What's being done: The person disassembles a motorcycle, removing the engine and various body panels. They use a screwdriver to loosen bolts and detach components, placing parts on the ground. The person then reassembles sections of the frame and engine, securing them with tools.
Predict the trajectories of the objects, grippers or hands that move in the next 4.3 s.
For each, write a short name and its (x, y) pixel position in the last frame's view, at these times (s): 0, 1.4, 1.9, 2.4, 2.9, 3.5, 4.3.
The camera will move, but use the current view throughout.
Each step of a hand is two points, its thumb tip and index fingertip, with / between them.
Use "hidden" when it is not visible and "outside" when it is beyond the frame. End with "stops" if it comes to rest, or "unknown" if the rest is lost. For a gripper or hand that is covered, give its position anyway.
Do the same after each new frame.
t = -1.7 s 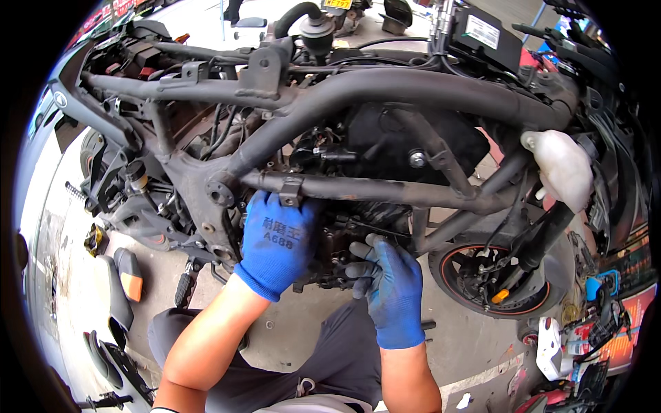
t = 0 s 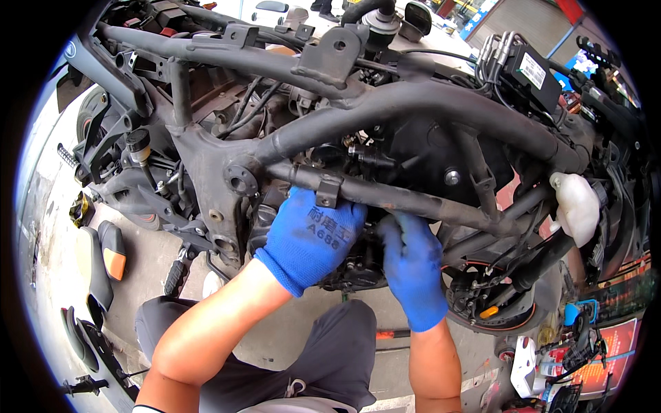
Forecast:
right hand: (385, 230)/(394, 202) (375, 234)/(380, 208) (372, 239)/(381, 204) (376, 235)/(377, 207) (377, 239)/(377, 215) (372, 236)/(386, 213) (377, 236)/(381, 211)

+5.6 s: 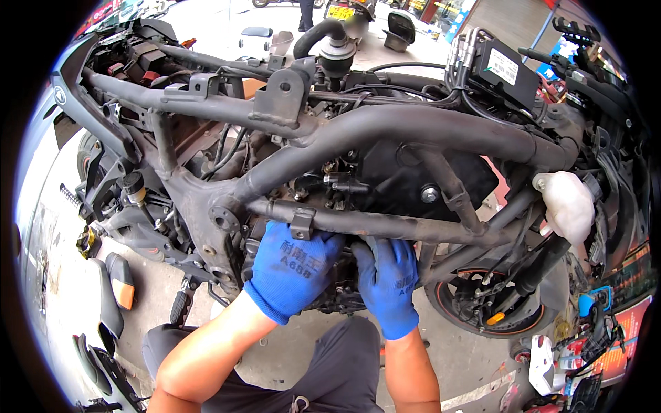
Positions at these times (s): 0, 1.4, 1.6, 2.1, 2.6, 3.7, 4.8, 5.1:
left hand: (325, 257)/(340, 228) (339, 248)/(338, 239) (336, 247)/(335, 240) (338, 249)/(338, 241) (331, 248)/(339, 229) stops
right hand: (358, 252)/(366, 226) (368, 253)/(370, 239) (368, 253)/(370, 241) (369, 251)/(372, 241) (368, 252)/(370, 242) (367, 252)/(368, 240) (374, 253)/(371, 240) (373, 254)/(371, 240)

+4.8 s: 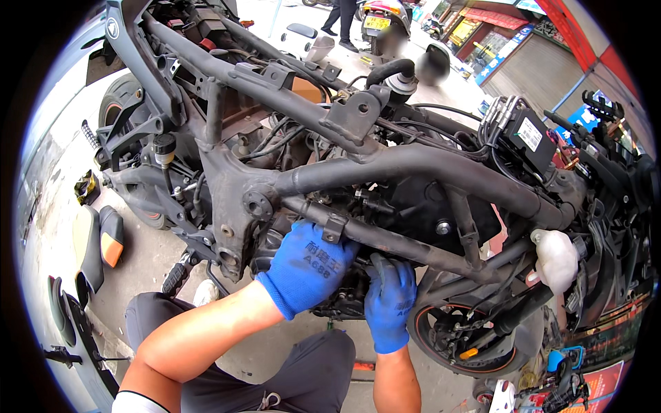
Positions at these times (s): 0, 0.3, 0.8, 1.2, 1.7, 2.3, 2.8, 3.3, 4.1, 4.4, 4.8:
black motorcycle handlebar assembly: (597, 153) (597, 153) (597, 153) (597, 153) (597, 153) (597, 153) (597, 153) (604, 156) (593, 158) (587, 169) (568, 179)
left hand: (340, 252)/(349, 242) (344, 253)/(352, 243) (345, 255)/(351, 246) (341, 255)/(351, 244) (346, 260)/(357, 246) (339, 275)/(340, 253) (332, 287)/(340, 270) (176, 280)/(206, 260) (487, 52)/(484, 54) (500, 108)/(498, 107) (451, 128)/(449, 135)
right hand: (377, 269)/(378, 256) (375, 270)/(377, 257) (376, 270)/(377, 258) (374, 269)/(377, 257) (375, 269)/(381, 253) (387, 319)/(389, 306) (419, 378)/(402, 361) (575, 231)/(563, 250) unknown

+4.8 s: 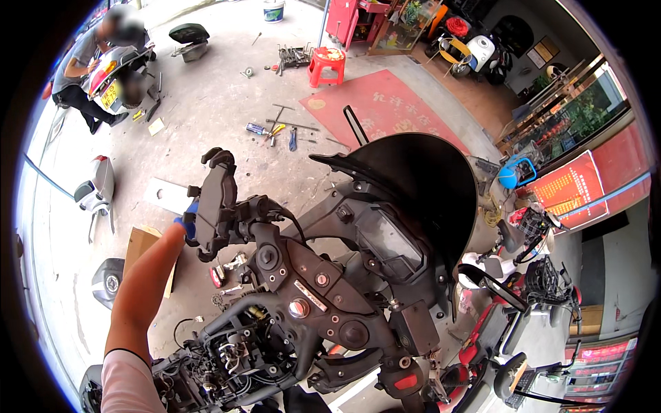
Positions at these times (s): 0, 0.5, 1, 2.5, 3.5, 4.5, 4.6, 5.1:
left hand: (221, 218)/(226, 216) (218, 219)/(223, 219) (212, 214)/(216, 216) (234, 372)/(234, 363) (292, 373)/(295, 359) (294, 383)/(294, 364) stops
right hand: outside/(420, 411) outside/(422, 410) outside/(423, 406) (305, 388)/(301, 392) (265, 364)/(261, 360) (270, 360)/(270, 355) (271, 359)/(270, 354) (274, 356)/(274, 351)

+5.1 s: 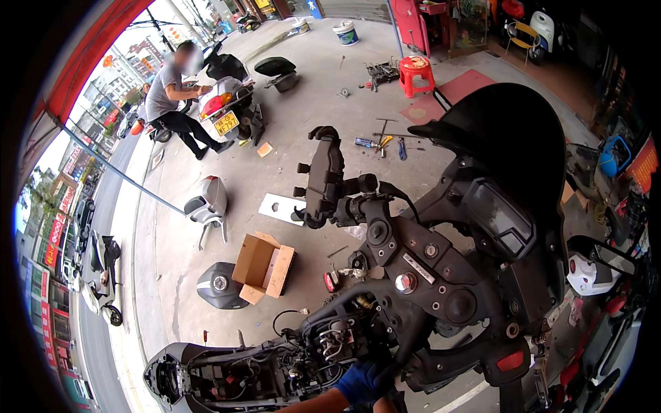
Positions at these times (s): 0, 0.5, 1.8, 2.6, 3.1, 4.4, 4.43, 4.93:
left hand: (388, 383)/(396, 365) (389, 382)/(397, 365) (386, 375)/(394, 358) (385, 367)/(388, 353) stops
right hand: (374, 360)/(376, 356) (376, 361)/(379, 355) (363, 365)/(369, 357) (359, 367)/(365, 359) (356, 361)/(363, 350) (356, 373)/(361, 363) (356, 374)/(361, 362) (366, 362)/(373, 352)

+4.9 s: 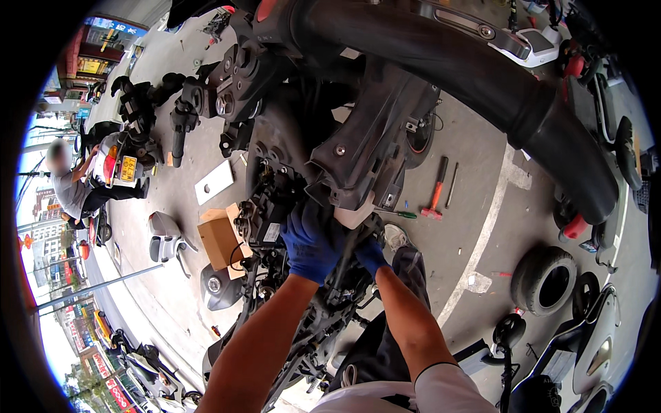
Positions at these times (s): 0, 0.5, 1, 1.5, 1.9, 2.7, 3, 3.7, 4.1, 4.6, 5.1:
black motorcycle handlebar assembly: (240, 74) (240, 74) (240, 74) (301, 108) (311, 121) (323, 105) (319, 104) (325, 99) (318, 98) (323, 113) (321, 121)
left hand: (332, 221)/(313, 197) (337, 223)/(322, 196) (317, 221)/(304, 196) (203, 141)/(199, 128) (207, 144)/(204, 139) (211, 130)/(207, 128) (206, 126)/(203, 125) (205, 122)/(204, 123) (203, 131)/(201, 127) (211, 134)/(214, 129) (209, 143)/(217, 140)
right hand: (350, 243)/(351, 230) (377, 293)/(376, 291) (211, 55)/(225, 51) (243, 64)/(261, 67) (220, 84)/(239, 91) (245, 73)/(255, 73) (251, 72)/(250, 72) (227, 70)/(247, 75) (232, 71)/(252, 77) (244, 77)/(256, 87) (249, 88)/(252, 88)

